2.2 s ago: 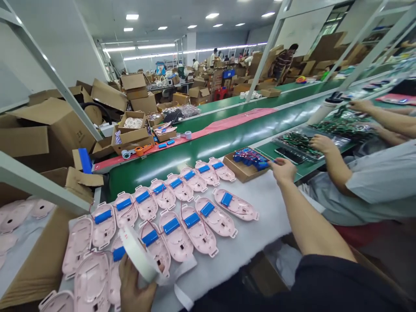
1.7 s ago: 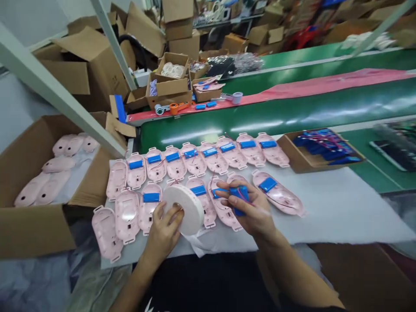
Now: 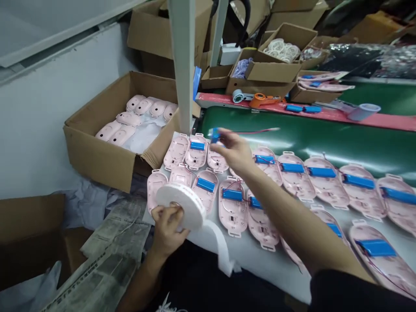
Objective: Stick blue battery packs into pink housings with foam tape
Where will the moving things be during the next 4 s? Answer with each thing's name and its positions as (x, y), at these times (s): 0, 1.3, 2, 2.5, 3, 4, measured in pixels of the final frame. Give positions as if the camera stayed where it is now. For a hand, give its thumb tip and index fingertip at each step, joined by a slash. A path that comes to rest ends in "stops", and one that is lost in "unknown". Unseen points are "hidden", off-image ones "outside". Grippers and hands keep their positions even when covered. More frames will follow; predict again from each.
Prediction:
white foam tape roll: (180, 206) (197, 169) (227, 190) (247, 205) (235, 207) (173, 214)
blue battery pack: (215, 136) (180, 144) stops
blue battery pack: hidden hidden hidden outside (286, 220) (176, 178)
left hand: (187, 220)/(188, 211) (221, 189)/(200, 175) unknown
right hand: (212, 142)/(213, 131) (326, 259)/(329, 261) outside (400, 242)/(398, 216) (275, 228)/(262, 197) (183, 180)/(179, 178)

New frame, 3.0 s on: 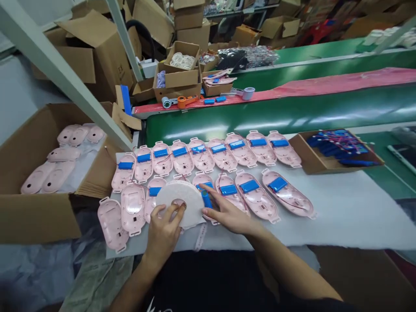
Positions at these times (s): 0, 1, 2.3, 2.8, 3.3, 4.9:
white foam tape roll: (180, 205) (126, 240) (140, 208) (162, 209) (181, 210) (195, 236)
blue battery pack: (207, 200) (131, 199) hidden (135, 195) stops
blue battery pack: hidden hidden hidden (372, 149) (337, 147) hidden
left hand: (174, 219)/(185, 205) (133, 252)/(132, 243) (168, 215)/(150, 201) unknown
right hand: (201, 211)/(195, 187) (137, 199)/(135, 198) (303, 171)/(296, 173) (366, 154)/(375, 150) (368, 141)/(375, 128) unknown

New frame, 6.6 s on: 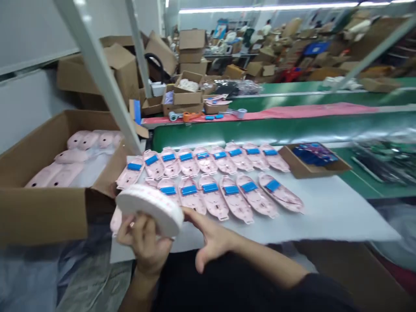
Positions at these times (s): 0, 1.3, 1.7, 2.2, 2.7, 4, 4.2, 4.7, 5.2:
white foam tape roll: (150, 210) (279, 193) (306, 197) (325, 202) stops
blue battery pack: (134, 166) (134, 166) (134, 166) (134, 166) (134, 166) (134, 166) (134, 166) (134, 166) (150, 166)
pink plastic housing: (131, 172) (131, 172) (131, 172) (131, 172) (131, 172) (131, 172) (131, 172) (131, 172) (150, 170)
pink plastic housing: (153, 164) (153, 164) (153, 164) (153, 164) (153, 164) (151, 165) (150, 165) (158, 164) (163, 161)
pink plastic housing: (170, 162) (170, 162) (170, 162) (170, 162) (170, 162) (170, 165) (170, 165) (176, 164) (179, 164)
pink plastic housing: (239, 157) (239, 157) (239, 157) (239, 157) (241, 151) (230, 124) stops
pink plastic housing: (255, 157) (255, 157) (255, 157) (255, 157) (256, 152) (249, 127) stops
pink plastic housing: (274, 158) (274, 158) (274, 158) (274, 158) (274, 151) (272, 132) stops
left hand: (164, 223)/(157, 216) (320, 221)/(311, 202) (342, 224)/(347, 208) (304, 183)/(302, 175) (258, 169)/(250, 154) (176, 167)/(167, 156) (176, 166)/(168, 154) (182, 161)/(173, 151) (183, 164)/(169, 152)
right hand: (187, 263)/(170, 209) (339, 216)/(324, 221) (403, 260)/(387, 263) (339, 233)/(322, 224) (273, 163)/(261, 158) (192, 173)/(187, 163) (190, 171)/(187, 163) (194, 162)/(190, 155) (197, 162)/(193, 156)

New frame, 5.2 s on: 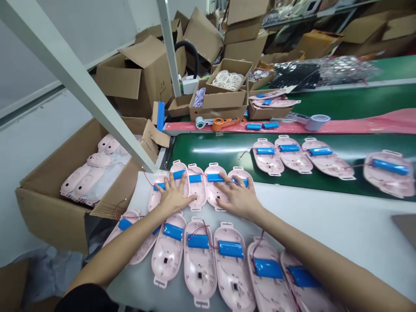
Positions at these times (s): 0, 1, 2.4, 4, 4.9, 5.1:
blue battery pack: (159, 185) (182, 149) (202, 148) stops
blue battery pack: (149, 228) (149, 228) (149, 228) (149, 228) (187, 143) (192, 142)
blue battery pack: (125, 224) (125, 224) hidden hidden (175, 139) (180, 142)
pink plastic housing: (158, 192) (182, 152) (202, 153) stops
pink plastic housing: (178, 178) (199, 145) (219, 145) stops
pink plastic housing: (196, 185) (215, 146) (239, 146) stops
pink plastic housing: (216, 185) (237, 142) (303, 148) stops
pink plastic housing: (241, 185) (259, 156) (343, 165) stops
pink plastic housing: (122, 230) (122, 230) (115, 252) hidden (175, 144) (180, 145)
pink plastic housing: (146, 243) hidden (132, 255) hidden (188, 147) (193, 147)
pink plastic housing: (200, 260) (200, 260) (200, 260) (202, 216) (213, 221) (220, 222)
pink plastic housing: (233, 267) (233, 267) (227, 282) (238, 249) (250, 248) (250, 248)
pink plastic housing: (270, 279) (270, 279) outside (282, 290) stops
left hand: (196, 195)/(184, 174) (212, 153)/(204, 142) (147, 226)/(147, 206) unknown
right hand: (217, 198)/(214, 185) (221, 155)/(219, 146) (217, 262)/(214, 240) (187, 268)/(186, 232) (196, 242)/(198, 235) (203, 253)/(199, 229)

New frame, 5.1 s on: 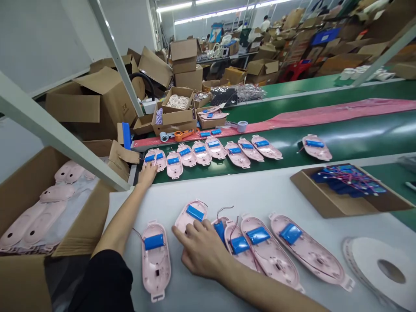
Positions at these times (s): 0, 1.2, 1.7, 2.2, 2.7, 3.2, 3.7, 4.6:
blue battery pack: (159, 156) (173, 158) stops
blue battery pack: (150, 158) (148, 160) (151, 163) (157, 168) stops
pink plastic housing: (150, 160) (148, 163) (151, 166) (158, 173) stops
pink plastic housing: (159, 159) (174, 162) stops
pink plastic housing: (155, 259) (155, 259) (156, 259) (156, 259) (157, 260) (165, 233) (163, 229) (214, 158)
pink plastic housing: (191, 218) (206, 238) (206, 238) (206, 238) (206, 238) (206, 238) (188, 236) (155, 217)
pink plastic housing: (220, 230) (290, 143) (324, 150) stops
pink plastic housing: (242, 250) (242, 250) (242, 250) (225, 245) (210, 237) stops
pink plastic housing: (268, 251) (268, 251) (270, 249) (234, 230) stops
pink plastic housing: (307, 250) (307, 250) (307, 250) (307, 250) (287, 241) (268, 241) (265, 237) (268, 241)
right hand: (182, 250)/(176, 230) (294, 144)/(295, 153) (262, 244)/(254, 223) (208, 262)/(208, 230) (270, 235)/(265, 219) (275, 238)/(273, 222) (267, 246)/(269, 229) (281, 257)/(276, 245)

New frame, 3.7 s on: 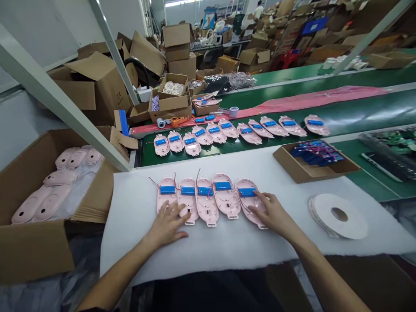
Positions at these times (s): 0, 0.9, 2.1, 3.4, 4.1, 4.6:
pink plastic housing: (166, 198) (209, 133) (209, 133) (209, 133) hidden hidden
pink plastic housing: (188, 200) (160, 183) (145, 149) (162, 147) stops
pink plastic housing: (207, 201) (207, 201) (207, 201) (193, 199) (175, 139) (176, 133)
pink plastic housing: (226, 195) (226, 195) (226, 195) (226, 195) (227, 139) (208, 124)
pink plastic housing: (252, 203) (253, 204) (254, 204) (246, 142) stops
left hand: (183, 229)/(186, 212) (146, 194)/(147, 197) (158, 161)/(157, 156) (191, 224)/(191, 212) (170, 151)/(170, 140) (169, 138)/(174, 134)
right hand: (252, 206)/(254, 194) (262, 211)/(259, 204) (262, 212)/(270, 205) (243, 172)/(243, 164) (232, 154)/(225, 137) (216, 131)/(205, 124)

